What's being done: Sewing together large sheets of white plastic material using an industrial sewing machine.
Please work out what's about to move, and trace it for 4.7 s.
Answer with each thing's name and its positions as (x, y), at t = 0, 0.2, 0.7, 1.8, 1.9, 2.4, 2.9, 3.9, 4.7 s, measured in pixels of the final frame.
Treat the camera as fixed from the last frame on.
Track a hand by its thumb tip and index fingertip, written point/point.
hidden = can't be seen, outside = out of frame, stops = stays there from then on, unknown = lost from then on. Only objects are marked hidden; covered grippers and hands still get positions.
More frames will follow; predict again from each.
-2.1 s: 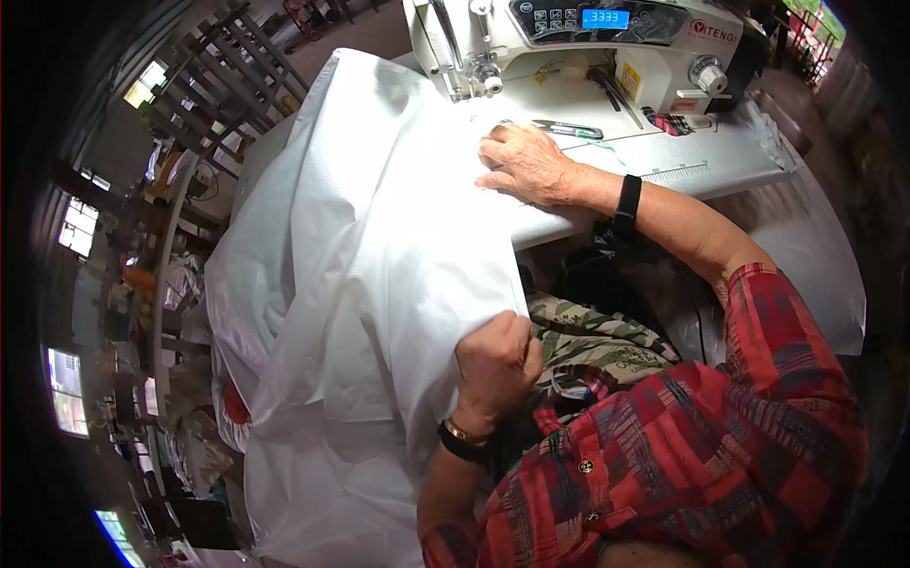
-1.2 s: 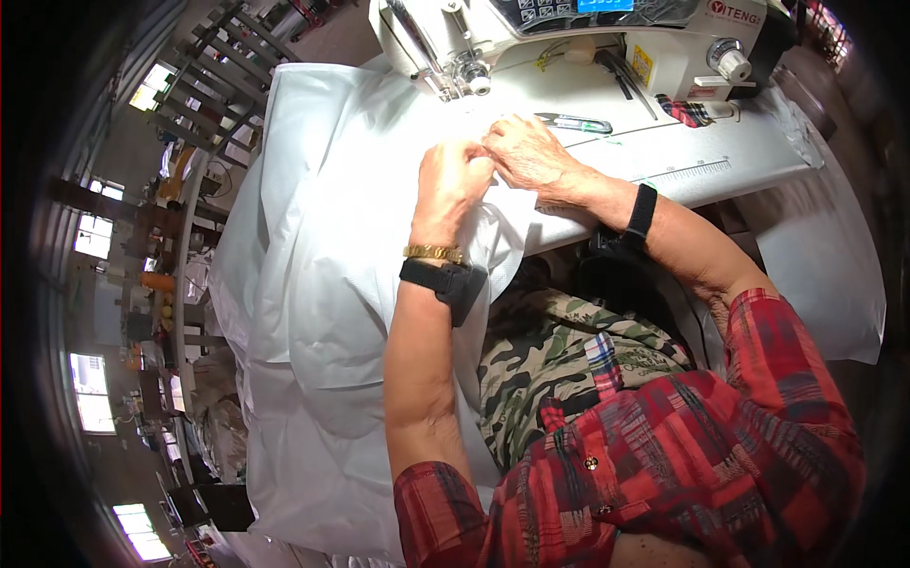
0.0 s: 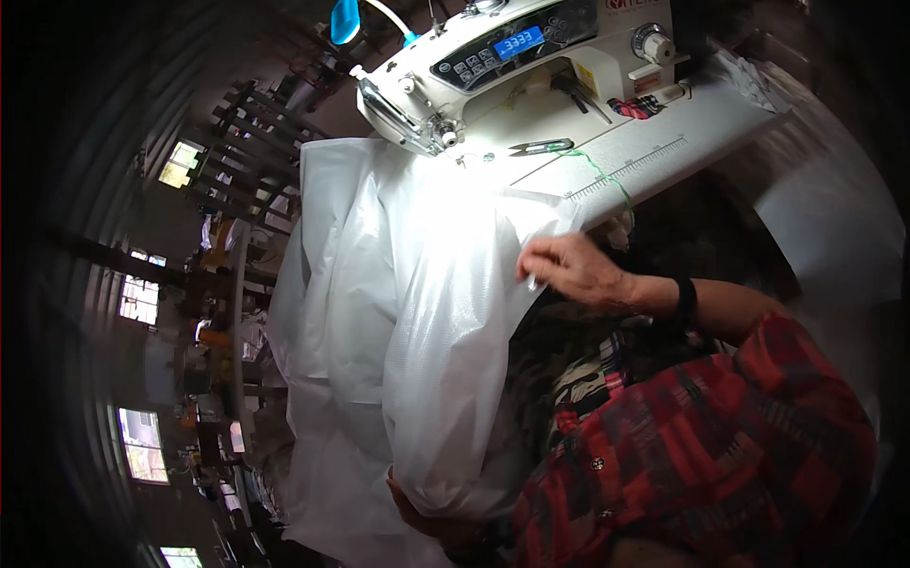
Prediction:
large white plastic sheets: (405, 327) (398, 331) (402, 335) (410, 337) (414, 339) (416, 347) (424, 330) (388, 340) (383, 339)
left hand: (460, 484)/(395, 486) (448, 483)/(379, 488) (363, 478)/(349, 462) (473, 379)/(475, 372) (494, 383)/(493, 379) (538, 364)/(541, 355) (521, 349)/(525, 337) (530, 323)/(505, 282) (464, 260)/(463, 266)
right hand: (526, 266)/(521, 272) (487, 317)/(470, 323) (463, 421)/(451, 424) (530, 281)/(528, 275) (533, 319)/(534, 321) (540, 354)/(545, 345) (549, 392)/(551, 375) (519, 278)/(514, 269) (480, 305)/(476, 299)

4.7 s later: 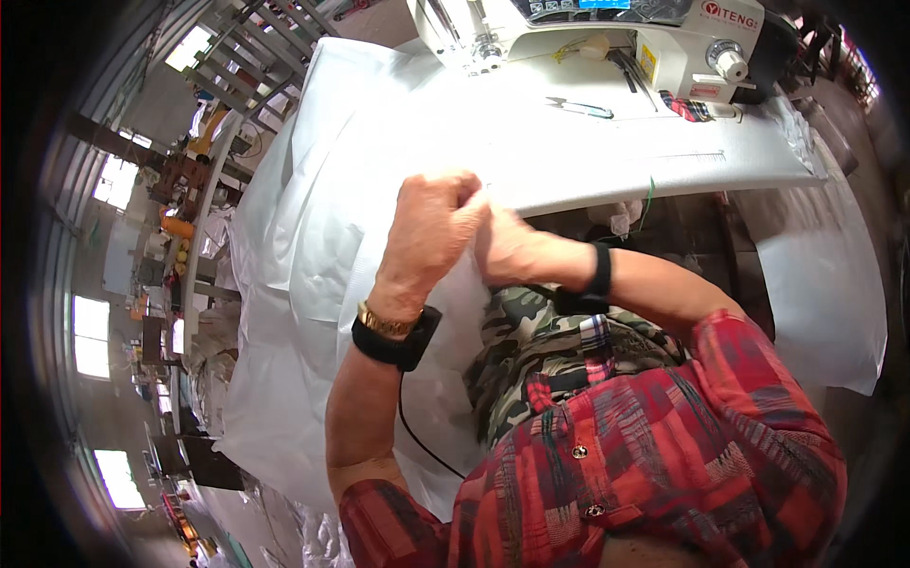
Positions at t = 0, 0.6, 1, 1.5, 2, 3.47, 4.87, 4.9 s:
large white plastic sheets: (355, 256) (363, 284) (360, 293) (364, 290) (362, 276) (357, 232) (372, 241) (376, 240)
left hand: (471, 191)/(467, 198) (502, 250)/(500, 259) (499, 251)/(501, 255) (489, 247)/(479, 222) (490, 250)/(481, 227) (493, 184)/(490, 182) (413, 144)/(416, 136) (399, 146)/(403, 137)
right hand: (465, 246)/(463, 238) (507, 229)/(498, 221) (514, 236)/(504, 229) (503, 230)/(499, 223) (488, 176)/(483, 158) (502, 130)/(499, 131) (510, 132)/(508, 126) (511, 132)/(509, 127)

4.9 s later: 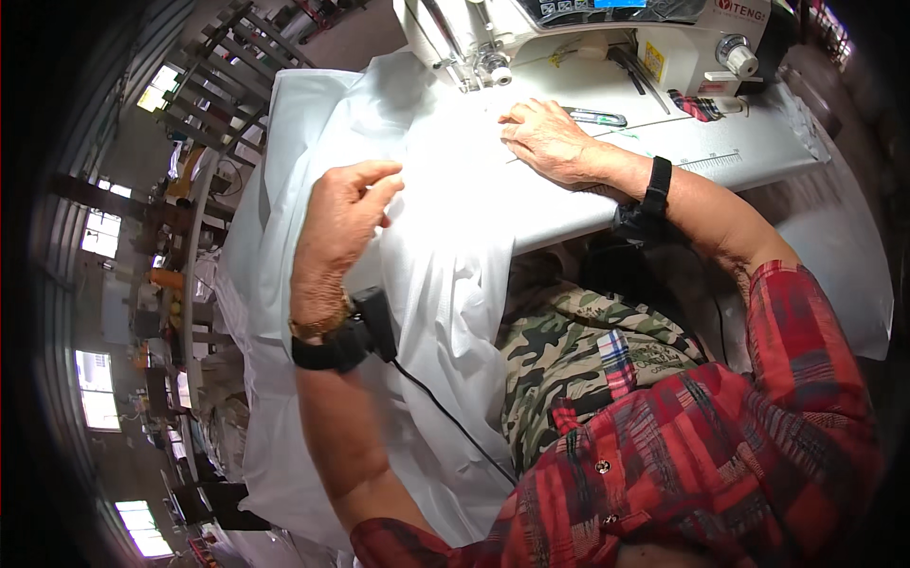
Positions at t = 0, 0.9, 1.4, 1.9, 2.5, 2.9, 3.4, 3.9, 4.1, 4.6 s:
large white plastic sheets: (381, 281) (376, 284) (364, 327) (355, 318) (343, 319) (306, 369) (342, 338) (375, 355) (383, 347) (381, 349)
left hand: (398, 181)/(400, 169) (325, 238)/(318, 238) (248, 435)/(223, 441) (553, 437)/(557, 410) (469, 433)/(443, 412) unknown
right hand: (512, 148)/(508, 142) (506, 159)/(502, 156) (533, 176)/(538, 170) (399, 349)/(398, 348) (488, 318)/(492, 306) (414, 315)/(401, 307) (496, 338)/(498, 339) (513, 361)/(526, 371) (595, 327)/(595, 333) (576, 321)/(584, 305)

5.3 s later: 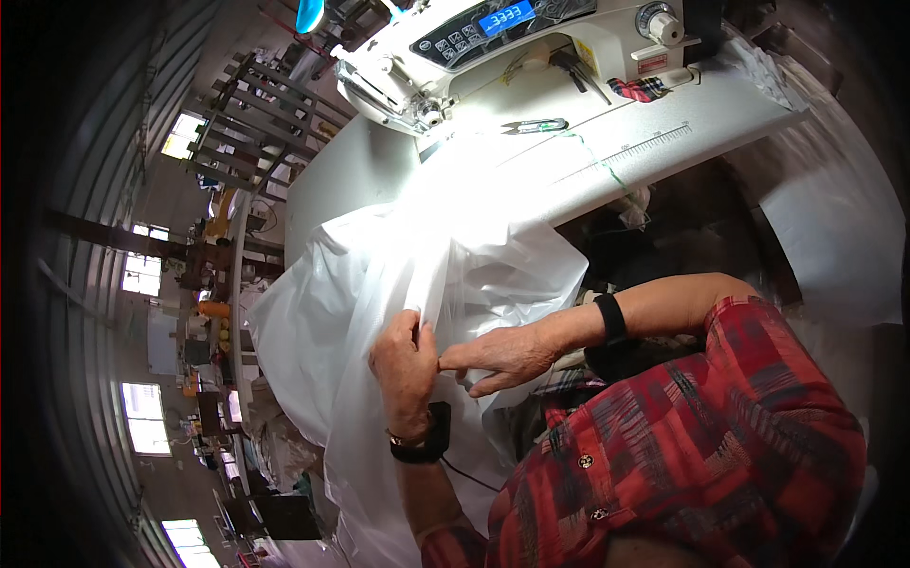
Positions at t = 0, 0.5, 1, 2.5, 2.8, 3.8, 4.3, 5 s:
large white plastic sheets: (391, 327) (389, 340) (390, 342) (395, 341) (401, 333) (386, 343) (368, 328) (377, 320)
left hand: (429, 323)/(418, 324) (371, 281)/(373, 288) (455, 321)/(440, 313) (497, 319)/(498, 326) (440, 319)/(441, 323) (501, 314)/(501, 321) (460, 312)/(458, 306) (436, 258)/(420, 236)
right hand: (474, 393)/(442, 377) (421, 246)/(426, 254) (527, 347)/(533, 362) (541, 358)/(542, 344) (595, 289)/(588, 281) (533, 387)/(531, 376) (438, 360)/(437, 357) (496, 249)/(495, 243)

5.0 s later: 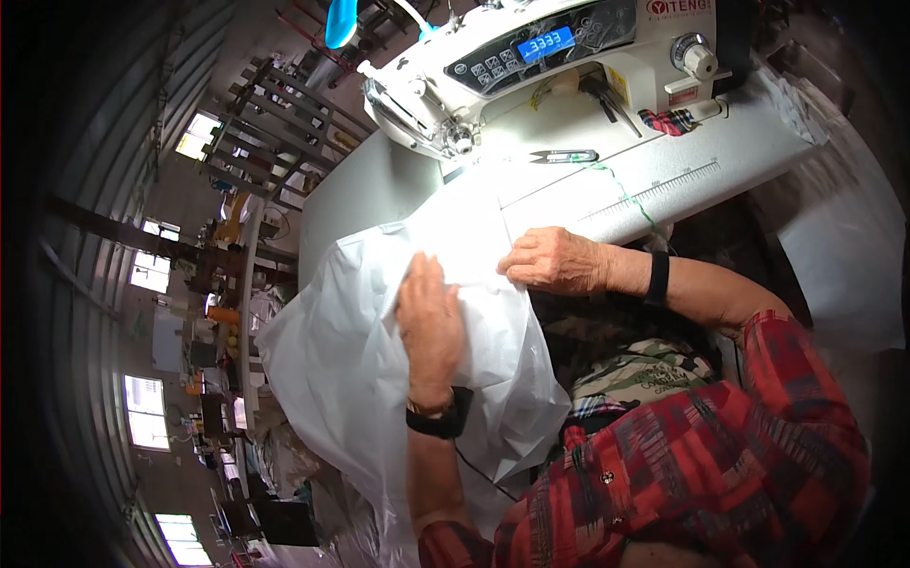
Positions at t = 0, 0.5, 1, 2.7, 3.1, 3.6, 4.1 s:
left hand: (460, 288)/(444, 264) (419, 225)/(413, 204) (502, 206)/(483, 207) (494, 217)/(484, 191) (490, 215)/(486, 189) (499, 211)/(483, 191) (496, 203)/(484, 188)
right hand: (521, 281)/(521, 275) (521, 286)/(521, 281) (518, 288)/(522, 283) (492, 179)/(494, 173) (504, 195)/(494, 191) (503, 191)/(494, 180) (500, 194)/(496, 180)

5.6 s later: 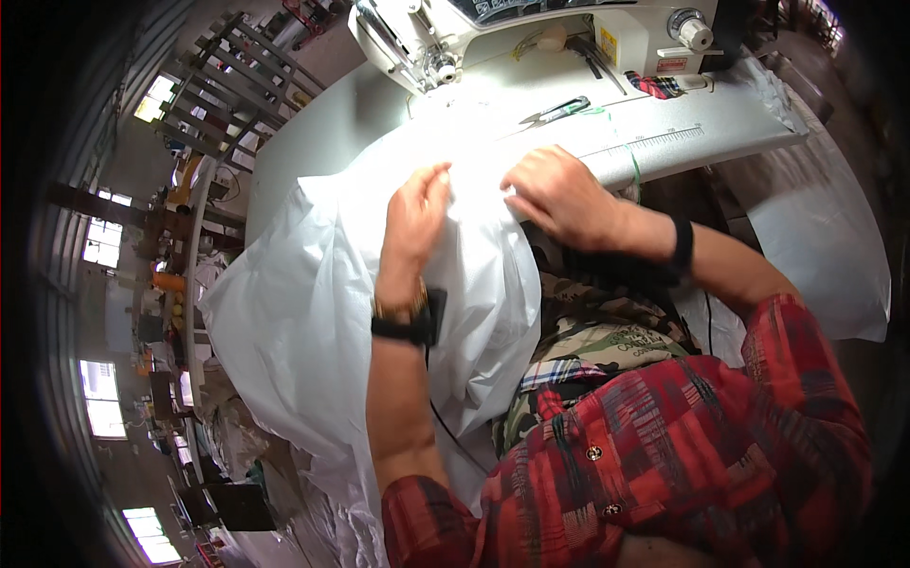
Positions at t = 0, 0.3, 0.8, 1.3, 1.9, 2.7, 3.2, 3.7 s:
large white plastic sheets: (358, 298) (369, 311) (379, 314) (374, 321) (368, 324) (371, 316) (362, 321) (362, 330)
left hand: (445, 181)/(446, 173) (513, 339)/(493, 330) (458, 376)/(461, 366) (474, 330)/(460, 324) (440, 326)/(439, 327) (468, 320)/(470, 323) (495, 326)/(492, 323) (481, 329)/(488, 330)
right hand: (513, 203)/(513, 189) (537, 310)/(553, 292) (576, 286)/(578, 286) (483, 381)/(491, 373) (507, 346)/(524, 334) (524, 401)/(526, 389) (555, 368)/(551, 359) (522, 406)/(509, 391)

